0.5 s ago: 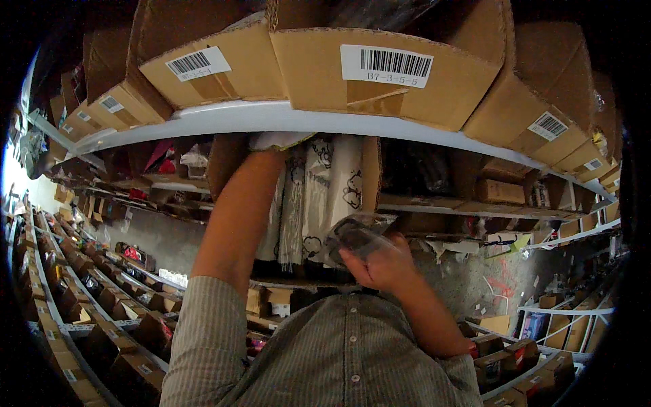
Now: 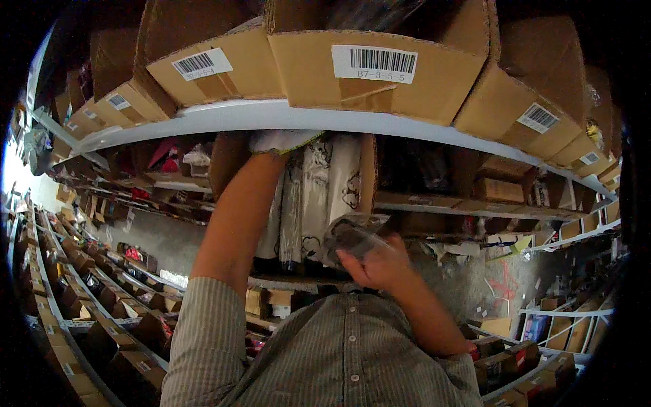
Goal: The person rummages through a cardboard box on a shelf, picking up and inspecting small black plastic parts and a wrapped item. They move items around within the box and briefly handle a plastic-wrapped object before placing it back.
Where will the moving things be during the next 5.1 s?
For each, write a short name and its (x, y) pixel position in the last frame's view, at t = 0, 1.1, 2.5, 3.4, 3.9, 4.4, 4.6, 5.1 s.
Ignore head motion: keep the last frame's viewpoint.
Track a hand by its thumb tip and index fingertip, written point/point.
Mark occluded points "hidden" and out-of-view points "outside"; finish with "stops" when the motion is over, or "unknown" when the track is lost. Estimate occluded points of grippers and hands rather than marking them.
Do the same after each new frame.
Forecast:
black item in clear plastic bag: (353, 238) (339, 239) (347, 224) (359, 227) (367, 236) (367, 237) (364, 232) (415, 211)
round white mat with green edge: (285, 140) hidden hidden (309, 161) (306, 148) (292, 143) (292, 143) hidden
open cardboard box of white rolls: (297, 207) (297, 207) (297, 207) (297, 207) (297, 207) (297, 207) (299, 205) (310, 177)
wrapped white roll with black print: (315, 198) hidden hidden hidden (291, 214) stops
right hand: (338, 261)/(337, 245) (334, 259)/(345, 249) (335, 250)/(359, 244) (338, 250)/(348, 227) (348, 253)/(350, 233) (354, 245)/(358, 242) (345, 247)/(350, 235) (397, 213)/(391, 203)

